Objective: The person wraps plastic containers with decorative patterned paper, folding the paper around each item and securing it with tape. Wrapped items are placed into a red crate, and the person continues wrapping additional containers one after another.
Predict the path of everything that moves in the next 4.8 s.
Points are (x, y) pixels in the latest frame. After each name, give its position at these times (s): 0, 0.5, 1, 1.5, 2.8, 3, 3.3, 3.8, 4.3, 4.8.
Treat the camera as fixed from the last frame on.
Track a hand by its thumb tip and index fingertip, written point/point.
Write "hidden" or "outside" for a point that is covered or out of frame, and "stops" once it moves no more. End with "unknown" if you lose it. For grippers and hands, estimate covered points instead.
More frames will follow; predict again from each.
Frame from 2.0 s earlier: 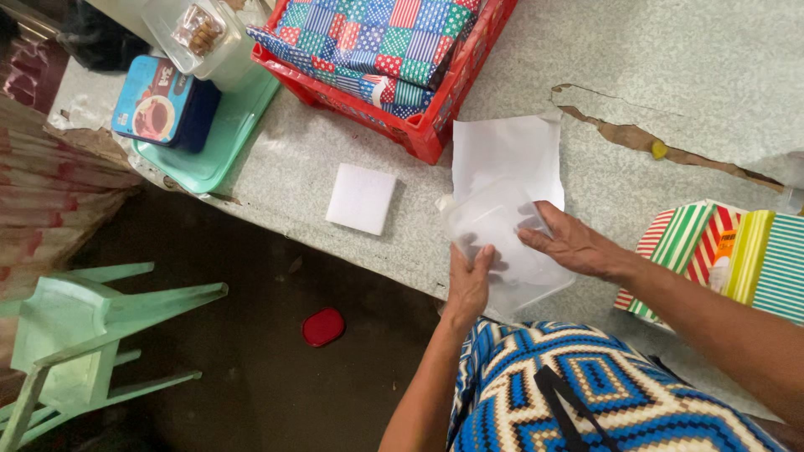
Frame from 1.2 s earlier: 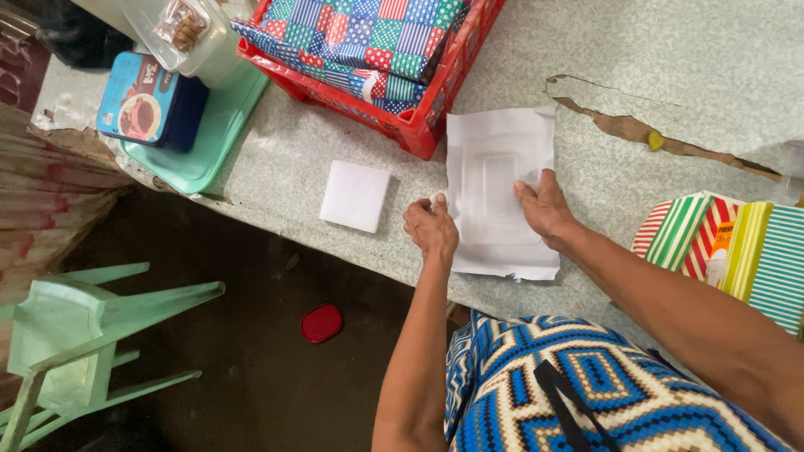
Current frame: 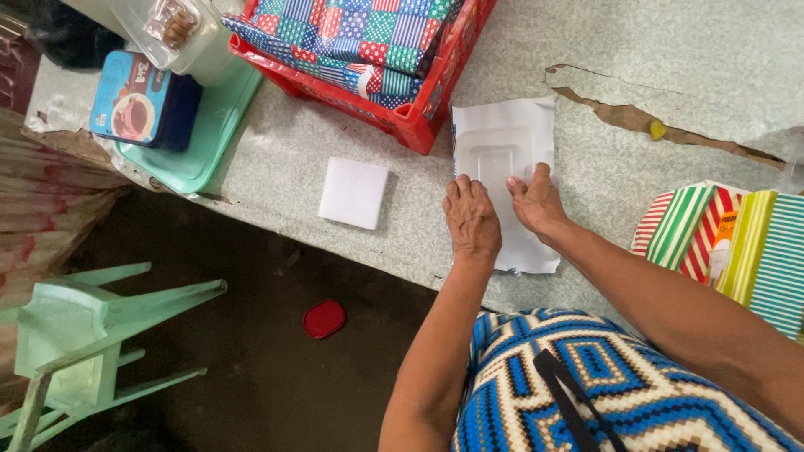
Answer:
left hand: (483, 200)/(479, 190) (510, 211)/(492, 191) (542, 229)/(495, 192) (540, 227)/(497, 192) (541, 219)/(506, 187) (540, 216)/(505, 187) (540, 224)/(505, 192) (458, 181)/(455, 183) (462, 186)/(450, 181) (472, 198)/(467, 170)
right hand: (511, 178)/(531, 178) (510, 181)/(532, 178) (515, 184)/(532, 185) (538, 185)/(558, 172) (527, 176)/(534, 170) (527, 176)/(537, 170) (527, 175)/(538, 173) (525, 175)/(537, 173) (531, 171)/(540, 164) (533, 170)/(530, 155)

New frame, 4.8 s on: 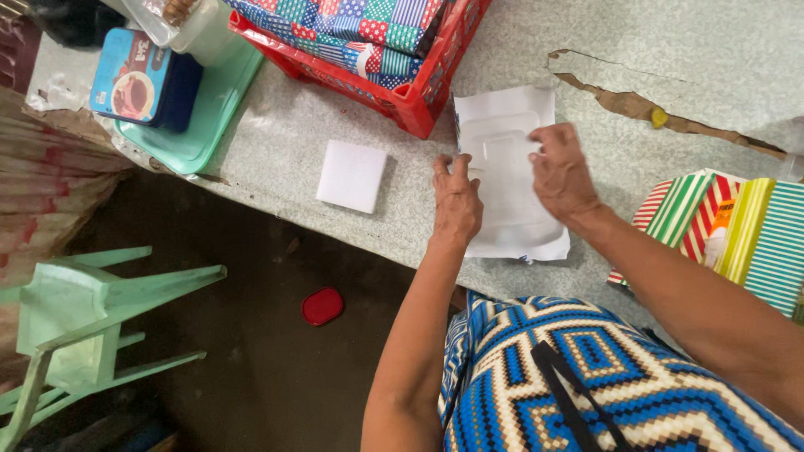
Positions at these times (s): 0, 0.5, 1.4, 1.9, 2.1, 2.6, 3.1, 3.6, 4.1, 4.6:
clear plastic container: (506, 173) (509, 170) (510, 183) (507, 196) (506, 203) (506, 209) stops
left hand: (472, 185)/(468, 156) (473, 175)/(477, 166) (454, 157)/(435, 146) (448, 160)/(434, 140) (450, 160)/(433, 141) (452, 159)/(435, 147) (443, 184)/(441, 177) (461, 188)/(455, 182) (478, 192)/(453, 184) (463, 158)/(443, 150)
right hand: (535, 157)/(533, 141) (510, 183)/(508, 148) (507, 199)/(509, 120) (503, 215)/(512, 138) (504, 222)/(516, 146) (504, 226)/(519, 152) (503, 227)/(519, 154) (503, 227)/(519, 153) (505, 227)/(519, 151) (503, 230)/(512, 154)

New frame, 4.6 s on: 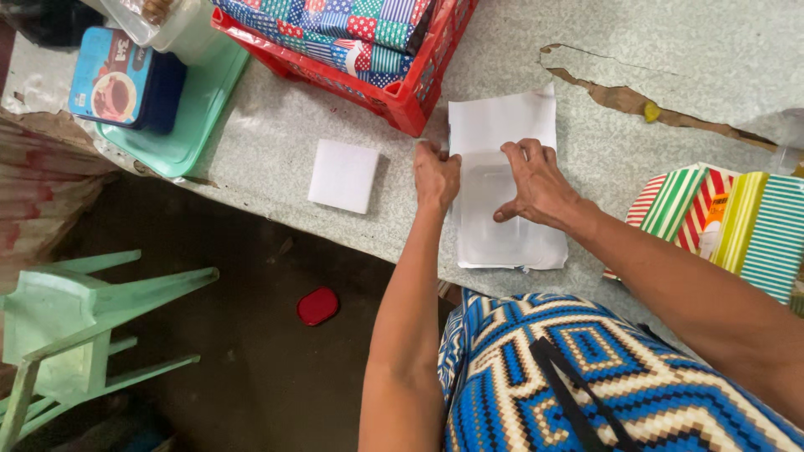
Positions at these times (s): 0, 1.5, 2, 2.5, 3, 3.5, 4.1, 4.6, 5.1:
clear plastic container: (499, 206) (627, 108) stops
patterned wrapping paper sheet with white back: (506, 181) (478, 195) (492, 222) (495, 219) (499, 218) (484, 215) (489, 217) (494, 226) (497, 226)
left hand: (457, 154)/(436, 147) (428, 178)/(415, 162) (429, 193)/(424, 184) (423, 199)/(430, 186) (448, 203)/(435, 197) (474, 220)/(461, 182) (477, 213)/(462, 180) (456, 196)/(453, 183) (457, 173)/(443, 172)
right hand: (498, 225)/(505, 149) (512, 166)/(511, 159) (510, 164)/(511, 158) (512, 170)/(510, 156) (513, 178)/(510, 160) (488, 208)/(469, 178) (499, 189)/(502, 149) (464, 168)/(472, 160) (469, 171)/(475, 166)

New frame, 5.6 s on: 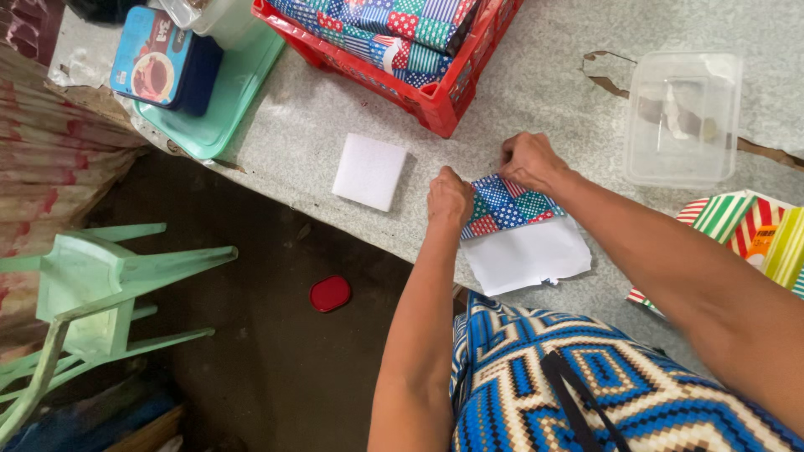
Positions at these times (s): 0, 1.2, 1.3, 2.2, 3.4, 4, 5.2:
patterned wrapping paper sheet with white back: (520, 230) (502, 228) (507, 226) (466, 221) (482, 238) (483, 237) (464, 245)
left hand: (465, 184)/(454, 183) (488, 231)/(488, 193) (483, 226)/(486, 195) (424, 192)/(389, 175) (492, 186)/(485, 185) (493, 191)/(484, 190) (488, 221)/(473, 191)
right hand: (504, 167)/(508, 163) (548, 150)/(535, 145) (550, 146)/(540, 137) (520, 165)/(519, 160) (499, 184)/(497, 180) (495, 183)/(500, 191) (512, 155)/(523, 155)

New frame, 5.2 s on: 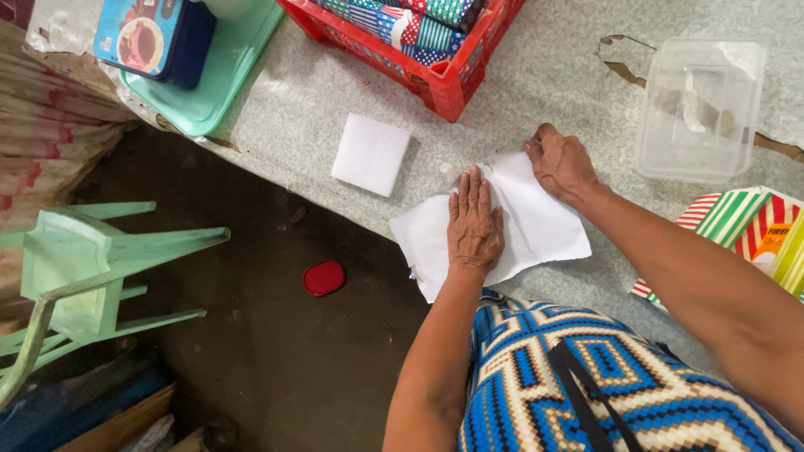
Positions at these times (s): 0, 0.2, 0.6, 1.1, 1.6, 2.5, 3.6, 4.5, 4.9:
clear plastic container: (700, 109) (700, 109) (700, 109) (700, 109) (700, 109) (624, 137) (613, 154) (570, 162) (540, 179)
patterned wrapping paper sheet with white back: (471, 235) (464, 234) (464, 234) (468, 235) (485, 219) (506, 206) (473, 217) stops
torn strip of wrapping paper: (543, 210) (542, 208) (540, 204) (583, 197) (537, 76) stops
left hand: (499, 210)/(484, 179) (499, 210)/(484, 179) (499, 211)/(485, 180) (500, 211)/(485, 181) (507, 179)/(491, 151) (455, 184)/(432, 166) (573, 180)/(559, 150) (554, 184)/(553, 157) (571, 206)/(527, 169)
right hand: (528, 142)/(538, 143) (537, 142)/(548, 144) (556, 182)/(570, 183) (600, 179)/(613, 179) (619, 81)/(627, 58) (662, 114)/(663, 124) (652, 140)/(659, 138) (592, 156)/(577, 124) (552, 178)/(560, 138)

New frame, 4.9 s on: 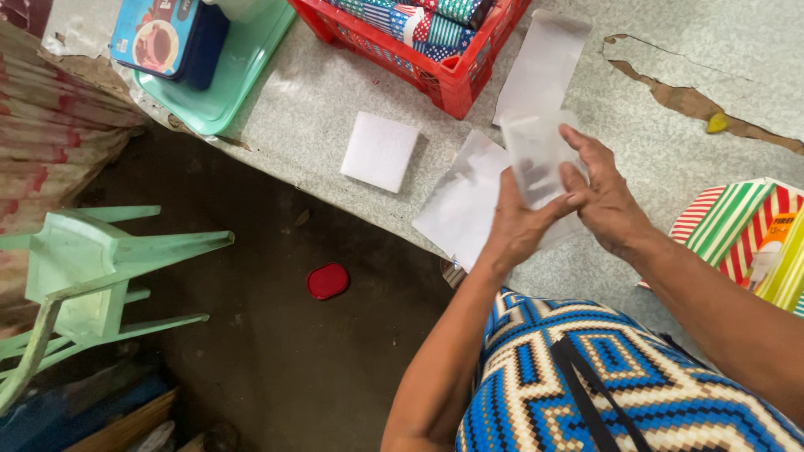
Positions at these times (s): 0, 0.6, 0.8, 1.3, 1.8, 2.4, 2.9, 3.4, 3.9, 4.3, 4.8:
clear plastic container: (548, 169) (499, 230) (491, 216) (519, 208) (523, 210) (531, 212) (532, 206) (530, 212) (527, 210) (527, 210) (512, 212)
patterned wrapping paper sheet with white back: (467, 203) (467, 203) (485, 201) (516, 209) (516, 207) (538, 199) (545, 201) (545, 216) (538, 211) (530, 208) (518, 214)
left hand: (578, 198)/(534, 163) (463, 217)/(455, 205) (428, 209)/(414, 193) (477, 245)/(465, 238) (479, 201)/(459, 195) (504, 181)/(501, 180) (527, 212)/(514, 183) (550, 224)/(527, 190) (562, 231)/(522, 189) (574, 239)/(527, 190) (538, 246)/(515, 196)
right hand: (560, 170)/(567, 132) (524, 224)/(517, 213) (513, 211)/(520, 194) (533, 197)/(566, 174) (537, 199)/(574, 175) (536, 201)/(575, 177) (536, 198)/(575, 173) (542, 199)/(570, 177) (574, 199)/(587, 192) (572, 200)/(567, 193) (550, 210)/(559, 171)

